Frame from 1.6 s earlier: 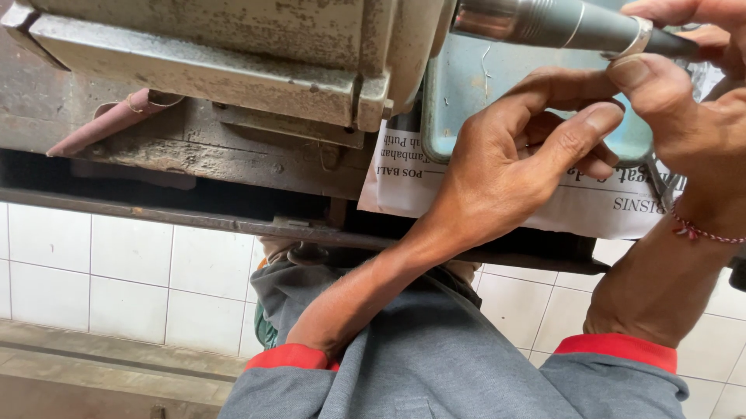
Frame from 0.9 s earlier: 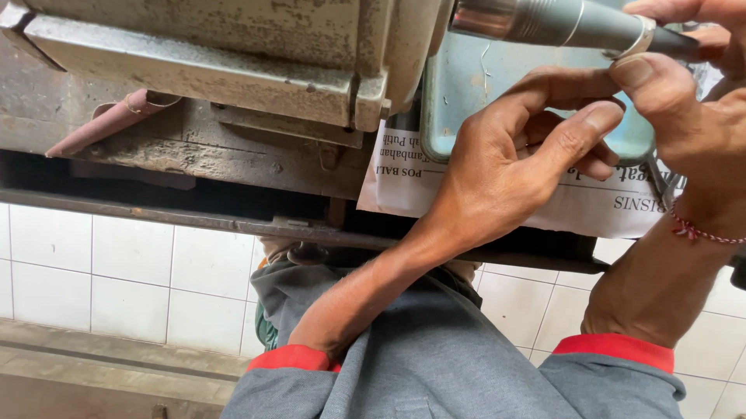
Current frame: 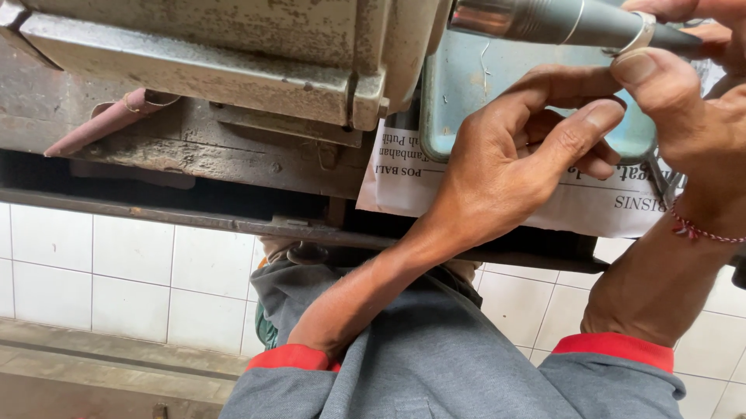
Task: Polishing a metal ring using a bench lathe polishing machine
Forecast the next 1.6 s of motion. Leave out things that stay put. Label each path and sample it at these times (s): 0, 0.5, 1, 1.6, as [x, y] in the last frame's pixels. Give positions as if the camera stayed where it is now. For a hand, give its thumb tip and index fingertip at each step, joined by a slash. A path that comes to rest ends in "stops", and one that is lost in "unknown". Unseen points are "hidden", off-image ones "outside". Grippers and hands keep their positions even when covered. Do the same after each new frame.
right hand: [642, 40]/[665, 14] [641, 45]/[650, 22] [636, 52]/[667, 18] [638, 46]/[653, 18]

